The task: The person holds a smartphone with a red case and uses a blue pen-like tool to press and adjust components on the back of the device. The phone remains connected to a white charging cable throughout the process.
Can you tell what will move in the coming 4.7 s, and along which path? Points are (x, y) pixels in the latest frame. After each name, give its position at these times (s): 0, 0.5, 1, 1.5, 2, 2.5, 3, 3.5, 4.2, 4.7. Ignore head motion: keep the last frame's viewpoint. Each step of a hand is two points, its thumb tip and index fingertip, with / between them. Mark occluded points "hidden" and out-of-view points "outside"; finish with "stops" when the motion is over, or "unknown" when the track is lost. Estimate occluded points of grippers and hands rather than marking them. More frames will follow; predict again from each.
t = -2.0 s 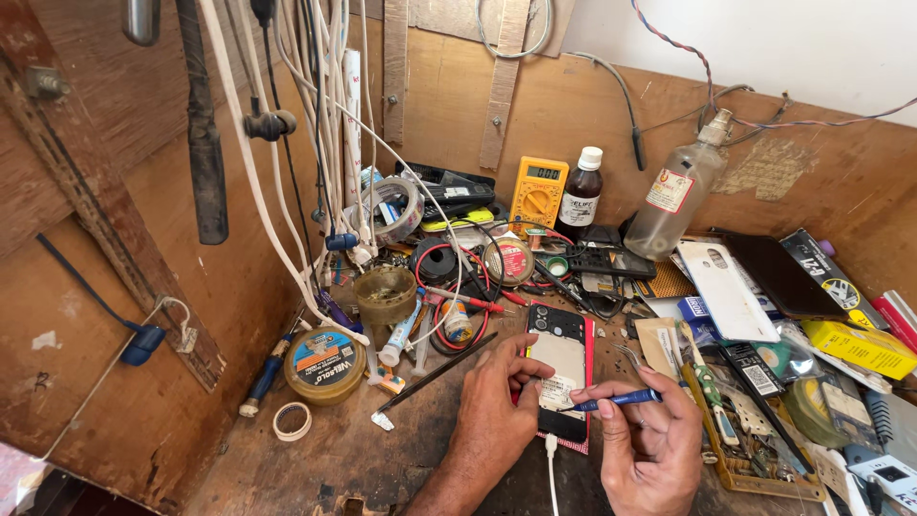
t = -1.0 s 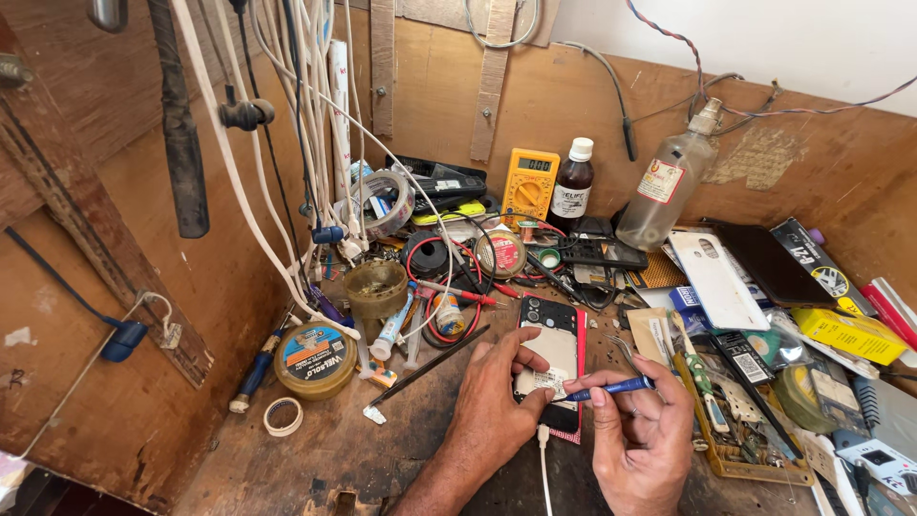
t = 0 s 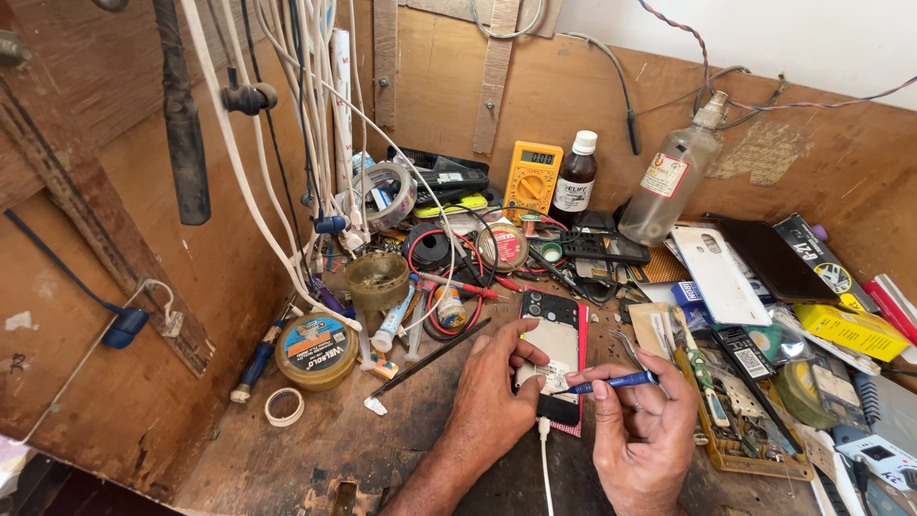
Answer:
blue precision screwdriver: (609, 383) (589, 366) stops
left hand: (538, 383)/(534, 324) (510, 363)/(517, 317) (501, 359)/(511, 319) stops
right hand: (598, 385)/(645, 352) (574, 368)/(599, 356) (564, 364)/(584, 343) (567, 368)/(578, 341) (562, 372)/(585, 340) (559, 360)/(590, 333) (564, 366)/(578, 340) (566, 367)/(577, 331) (564, 366)/(578, 341) (560, 361)/(590, 341)

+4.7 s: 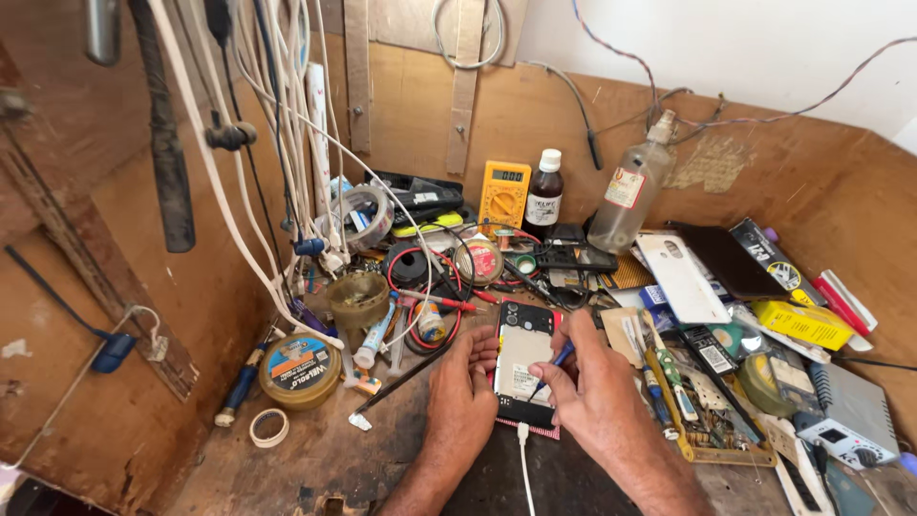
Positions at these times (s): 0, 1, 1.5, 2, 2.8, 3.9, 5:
smartphone with exposed back: (524, 364) (525, 358) (527, 346) (527, 343) (525, 343) stops
blue precision screwdriver: (555, 365) (588, 407) (584, 397) (629, 351) (588, 347) (558, 374) (562, 382)
left hand: (476, 371)/(490, 334) (499, 422)/(489, 350) (494, 400)/(497, 346) stops
right hand: (534, 366)/(559, 344) (554, 421)/(573, 413) (555, 409)/(567, 401) (608, 357)/(613, 353) (572, 353)/(584, 343) (539, 378)/(547, 375) (543, 387)/(550, 383)

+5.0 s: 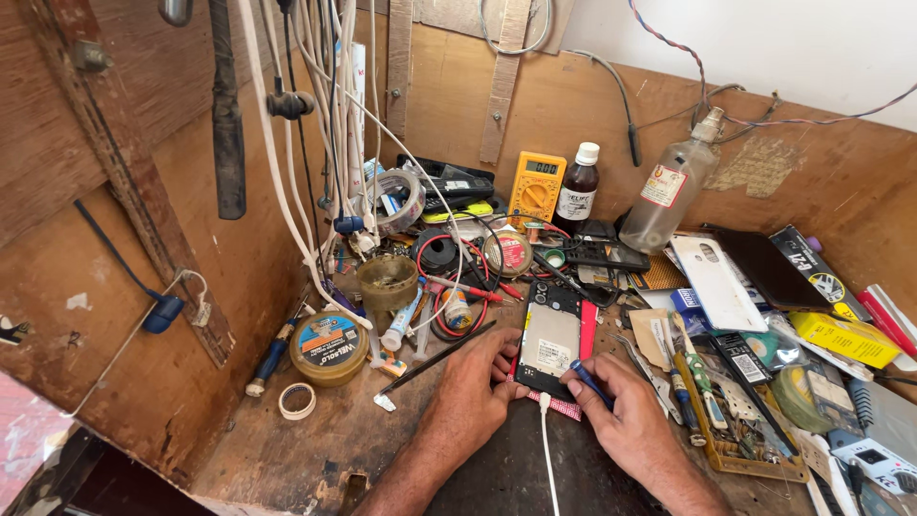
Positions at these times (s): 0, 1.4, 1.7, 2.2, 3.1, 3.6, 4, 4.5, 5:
blue precision screwdriver: (590, 381) (639, 335) (623, 357) (609, 367) (602, 370) (593, 355) stops
right hand: (571, 385)/(577, 381) (626, 348)/(615, 340) (624, 358)/(628, 340) (611, 367)/(626, 337) (590, 367)/(610, 350) (574, 359)/(590, 337) (578, 362)/(600, 343) (575, 360)/(591, 337) (569, 356)/(602, 342)

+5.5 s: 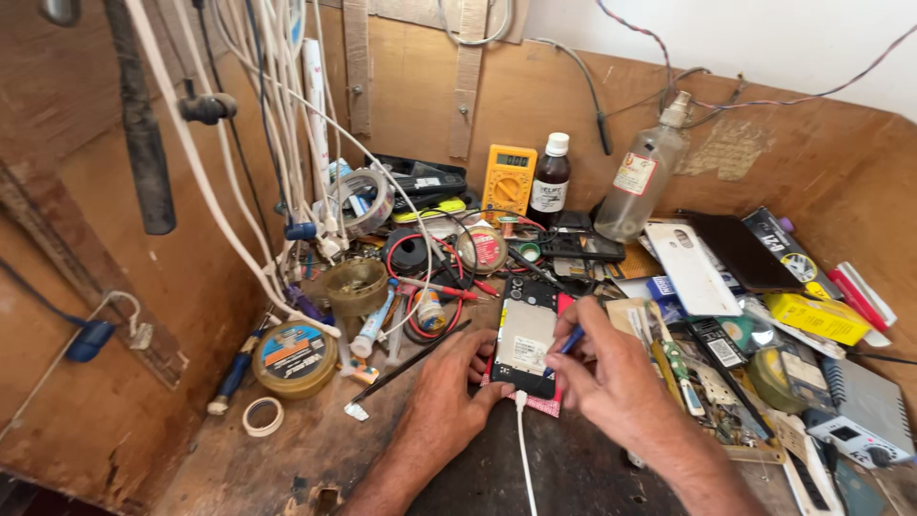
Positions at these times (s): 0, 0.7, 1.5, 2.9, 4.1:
blue precision screwdriver: (565, 348) (562, 346) (568, 348) (602, 343) (601, 320)
right hand: (543, 359)/(562, 337) (542, 358)/(562, 332) (539, 356)/(572, 338) (581, 353)/(597, 341) (578, 315)/(578, 320)

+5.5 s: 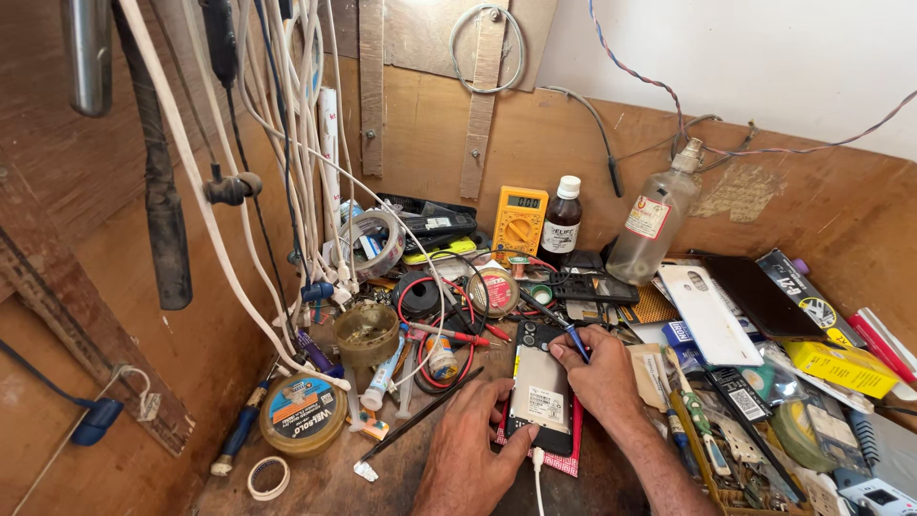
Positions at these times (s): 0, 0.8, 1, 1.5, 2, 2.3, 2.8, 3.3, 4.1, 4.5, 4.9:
blue precision screwdriver: (579, 345) (585, 347) (580, 348) (575, 349) (623, 310) (615, 324) (611, 344) (603, 349) (596, 348) (598, 348) (591, 339)
right hand: (556, 349)/(558, 349) (560, 352)/(562, 353) (557, 349)/(563, 350) (556, 348)/(568, 345) (602, 312)/(593, 321) (604, 322)/(610, 312) (611, 342)/(633, 318) (603, 348)/(624, 326) (599, 347)/(619, 326) (598, 346)/(619, 324) (586, 335)/(602, 312)

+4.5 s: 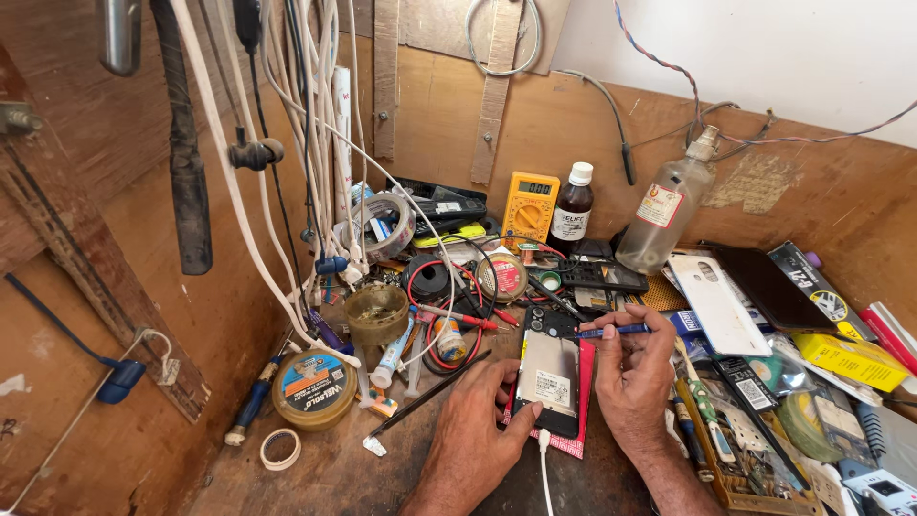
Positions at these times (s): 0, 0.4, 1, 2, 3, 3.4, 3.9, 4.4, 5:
blue precision screwdriver: (608, 331) (600, 322) (587, 311) (589, 300) (584, 301) (591, 303) stops
right hand: (607, 330)/(629, 308) (596, 318)/(613, 296) (577, 312)/(592, 296) (574, 302)/(591, 282) (570, 307)/(590, 288) (571, 305)/(600, 287) (573, 310)/(595, 290) (579, 312)/(605, 296) (576, 312)/(594, 292)

